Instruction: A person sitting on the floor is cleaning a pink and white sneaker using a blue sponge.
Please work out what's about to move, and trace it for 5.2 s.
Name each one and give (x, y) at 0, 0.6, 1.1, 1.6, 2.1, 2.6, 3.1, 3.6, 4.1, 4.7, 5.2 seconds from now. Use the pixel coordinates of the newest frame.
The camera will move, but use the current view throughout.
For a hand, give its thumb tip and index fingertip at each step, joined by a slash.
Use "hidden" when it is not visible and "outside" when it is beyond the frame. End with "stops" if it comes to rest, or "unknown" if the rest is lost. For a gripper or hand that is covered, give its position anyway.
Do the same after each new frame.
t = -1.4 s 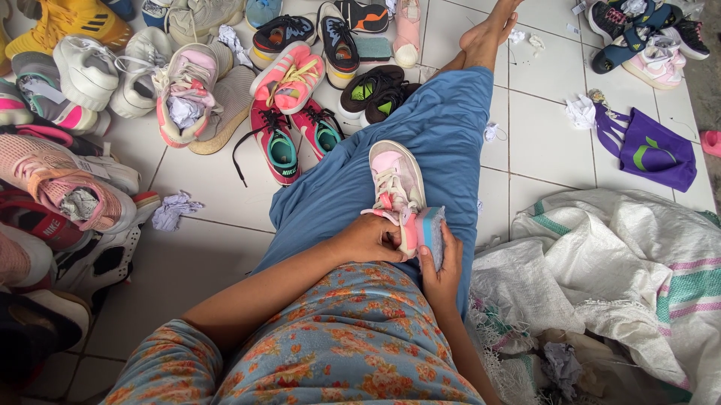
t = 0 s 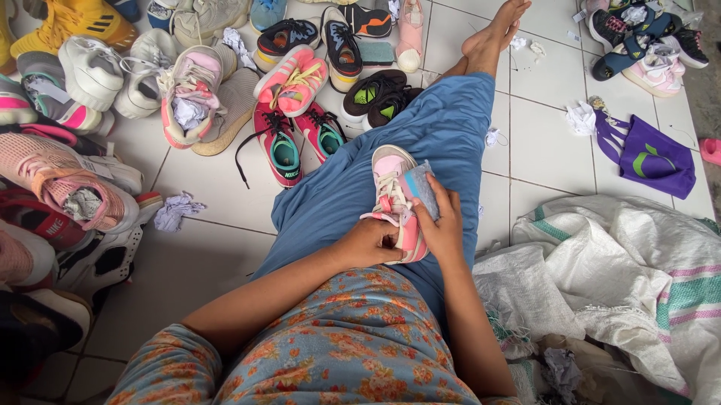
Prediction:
blue sponge: (420, 190) (435, 183) (426, 205) (435, 215) (437, 223) (428, 233) (436, 234) (441, 237) (428, 241) (438, 239) (426, 245)
right hand: (416, 201)/(429, 175) (431, 191)/(446, 169) (420, 217)/(436, 192) (430, 225)/(445, 203) (434, 233)/(450, 208) (423, 242)/(438, 216) (429, 245)/(446, 221) (438, 246)/(455, 222) (424, 253)/(440, 226) (433, 251)/(449, 225) (422, 262)/(437, 231)

